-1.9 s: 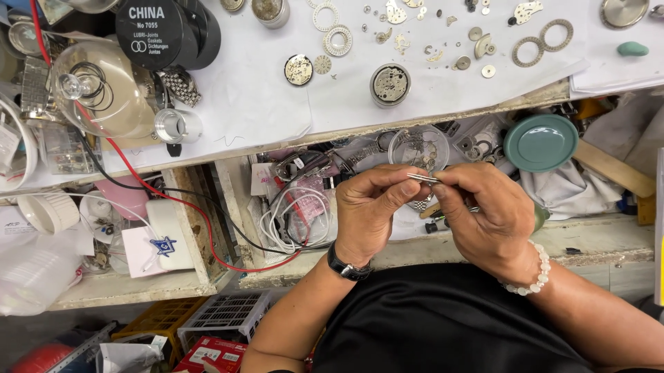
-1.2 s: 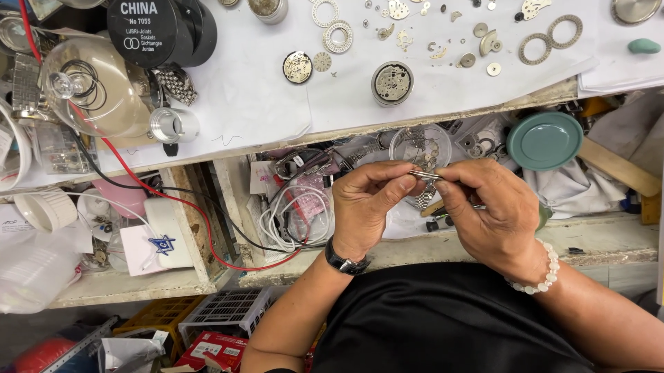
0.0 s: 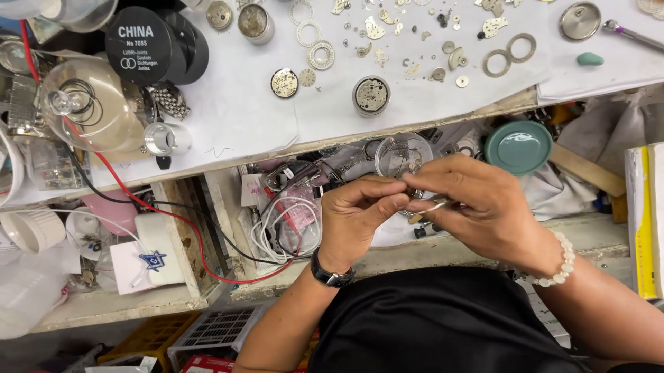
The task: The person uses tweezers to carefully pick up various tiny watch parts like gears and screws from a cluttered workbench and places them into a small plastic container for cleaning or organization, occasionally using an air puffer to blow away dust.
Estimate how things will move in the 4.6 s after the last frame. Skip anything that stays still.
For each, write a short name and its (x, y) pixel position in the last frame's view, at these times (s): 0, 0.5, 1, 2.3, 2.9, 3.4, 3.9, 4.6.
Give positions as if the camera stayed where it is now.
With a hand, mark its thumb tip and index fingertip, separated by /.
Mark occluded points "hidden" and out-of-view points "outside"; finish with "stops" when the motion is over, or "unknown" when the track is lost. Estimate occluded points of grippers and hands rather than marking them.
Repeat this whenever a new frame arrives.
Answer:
steel tweezers: (436, 205) (457, 201) (476, 199) (468, 203) (472, 202) (522, 110) (487, 147) (418, 210)
small round metal watch barrel: (410, 191) (412, 199) (374, 200) hidden (564, 54) (564, 54) (564, 54) hidden
left hand: (403, 202)/(400, 186) (405, 210)/(404, 192) (367, 209)/(375, 188) (596, 44)/(632, 29) (377, 210)/(365, 206) (400, 187)/(391, 178) (353, 172)/(357, 151) (335, 166)/(343, 152)
right hand: (415, 206)/(408, 175) (432, 204)/(431, 194) (464, 204)/(465, 201) (465, 209)/(452, 189) (463, 211)/(462, 188) (537, 119)/(543, 102) (504, 159)/(500, 137) (426, 212)/(421, 204)

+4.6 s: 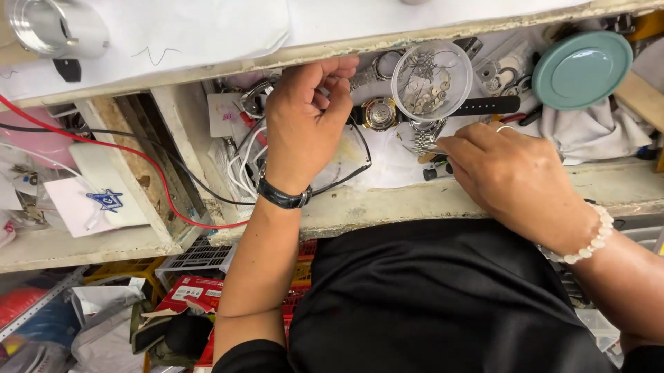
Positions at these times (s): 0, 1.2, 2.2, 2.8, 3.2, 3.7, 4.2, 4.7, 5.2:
steel tweezers: (441, 151) (446, 162) (515, 138) (453, 172) (450, 173) (457, 132) (477, 135) (579, 110) (599, 105)
small clear plastic cup of watch parts: (432, 81) (432, 81) (432, 81) (432, 81) (432, 81) (432, 81) (466, 79) (578, 51) (604, 56)
left hand: (338, 87)/(351, 66) (288, 89)/(292, 71) (273, 80)/(274, 72) (51, 270)/(158, 134) (9, 299)/(103, 148) (44, 251)/(145, 122) (134, 210)/(217, 105) (149, 195)/(224, 97) (155, 180)/(224, 93)
right hand: (451, 155)/(446, 144) (455, 170)/(444, 150) (526, 142)/(513, 126) (460, 176)/(445, 160) (457, 173)/(439, 158) (452, 141)/(456, 119) (488, 109)/(485, 118) (579, 94)/(583, 87) (609, 90)/(610, 83)

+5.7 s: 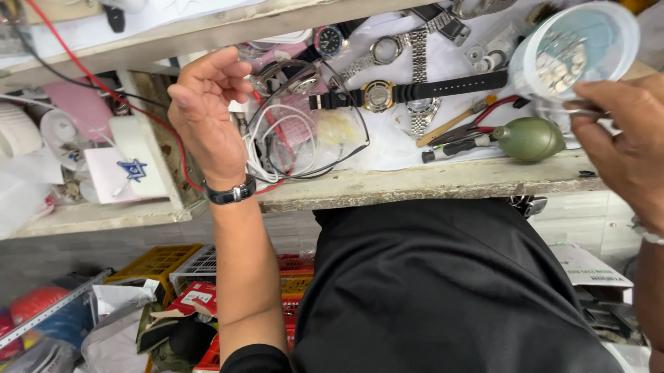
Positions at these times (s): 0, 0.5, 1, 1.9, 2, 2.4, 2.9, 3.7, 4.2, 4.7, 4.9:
steel tweezers: (576, 108) (489, 151) (453, 111) (458, 132) (459, 135) (462, 149) (481, 144) (501, 139) (611, 98) (583, 126) (532, 128)
small clear plastic cup of watch parts: (576, 52) (478, 108) (442, 74) (417, 56) stops
green rubber air blower: (530, 139) (530, 139) (530, 139) (530, 139) (530, 139) (530, 139) (530, 139) (560, 120) (583, 107) hidden hidden
black-framed eyeglasses: (345, 104) (345, 104) (345, 104) (340, 102) (343, 104) (345, 103) (346, 101) (321, 98) stops
left hand: (173, 95)/(231, 56) (134, 173)/(170, 95) (271, 97)/(267, 73) (245, 122)/(223, 111) (215, 121)/(193, 111) (185, 191)/(170, 120) (178, 121)/(130, 90) (330, 138)/(324, 128) (371, 171)/(376, 150) (319, 123)/(334, 102) (274, 111)/(282, 88)
right hand: (574, 107)/(582, 83) (492, 144)/(490, 137) (466, 105)/(461, 107) (362, 151)/(370, 155) (359, 157)/(369, 156) (452, 145)/(456, 141) (352, 157)/(358, 148) (492, 153)/(491, 123) (575, 114)/(603, 84) (559, 135)/(586, 136) (525, 145)/(546, 126)

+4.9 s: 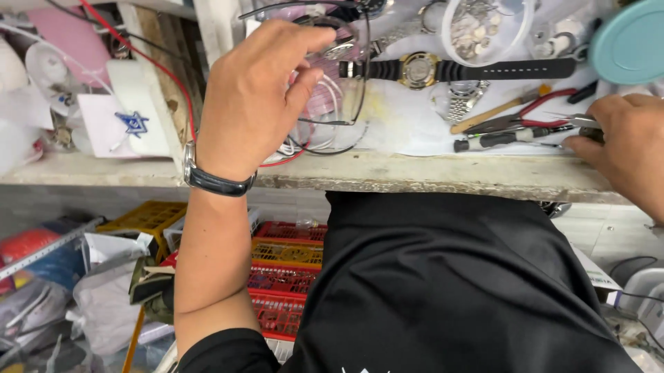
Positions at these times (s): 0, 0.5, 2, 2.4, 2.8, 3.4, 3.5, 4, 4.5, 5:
steel tweezers: (583, 122) (539, 103) (485, 167) (493, 179) (512, 180) (513, 90) (510, 90) (505, 88) (506, 81) (485, 78)
small clear plastic cup of watch parts: (487, 26) (487, 26) (469, 110) (483, 124) (505, 123) (526, 38) (527, 34) (510, 31) (506, 22) (479, 23)
left hand: (311, 68)/(329, 39) (341, 35)/(358, 10) (341, 14)/outside (434, 16)/outside outside (433, 186)/(431, 183) (438, 186)/(429, 186) (437, 198)/(437, 187) (434, 201)/(449, 176) (434, 202)/(453, 177)
right hand: (570, 141)/(601, 123) (518, 105)/(535, 92) (491, 152)/(484, 148) (503, 159)/(493, 156) (522, 160)/(513, 157) (569, 69)/(555, 111) (576, 74)/(555, 106) (555, 59)/(544, 102) (560, 48)/(541, 87) (523, 39)/(515, 81)

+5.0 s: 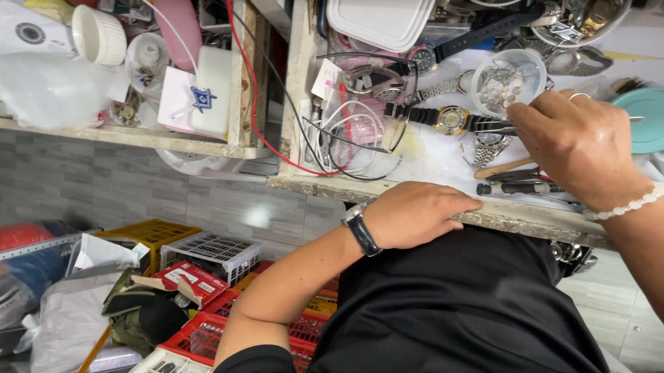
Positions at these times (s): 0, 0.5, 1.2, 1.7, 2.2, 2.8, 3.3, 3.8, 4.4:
steel tweezers: (510, 126) (541, 116) (641, 86) (562, 91) (536, 92) (556, 76) (539, 66) (570, 67) (558, 63)
left hand: (458, 227)/(477, 207) (462, 217)/(480, 204) (475, 198)/(484, 184) (481, 187)/(484, 175) (482, 183)/(483, 173) (478, 187)/(482, 174) (474, 190)/(481, 173) (444, 203)/(459, 183) (499, 91)/(497, 67)
right hand: (544, 99)/(537, 131) (538, 113)/(539, 92) (627, 78)/(622, 78) (572, 101)/(572, 77) (580, 86)/(551, 95) (563, 71)/(568, 74) (582, 59)/(572, 85) (585, 59)/(583, 72) (582, 51)/(587, 81)

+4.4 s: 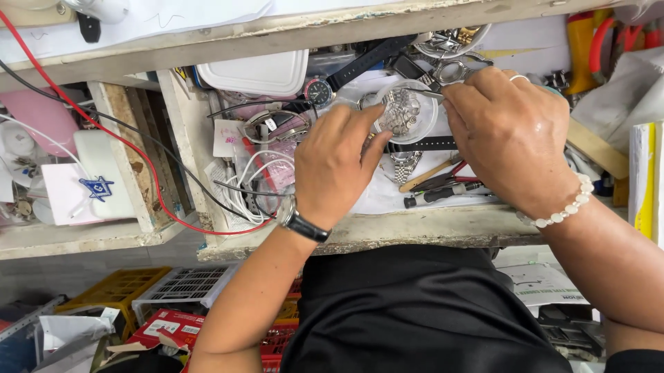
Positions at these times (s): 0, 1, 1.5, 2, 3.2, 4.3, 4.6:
steel tweezers: (436, 94) (489, 130) (511, 255) (517, 234) (449, 131) (467, 128) (471, 144)
worn white wooden drawer: (441, 227) (441, 227) (444, 225) (443, 210) (440, 215) stops
thin wire watch spring: hidden (390, 117) (340, 188) (353, 169) (404, 137) (410, 137) (413, 136)
left hand: (388, 133)/(379, 111) (377, 114)/(379, 120) (325, 183)/(336, 179) (326, 172)/(339, 167) (396, 136)/(406, 133) (396, 136)/(399, 134) (398, 137)/(396, 136)
right hand: (453, 81)/(464, 110) (485, 139)/(490, 127) (504, 247)/(496, 226) (512, 228)/(508, 211) (406, 155)/(412, 152) (432, 131)/(433, 131) (431, 146)/(431, 136)

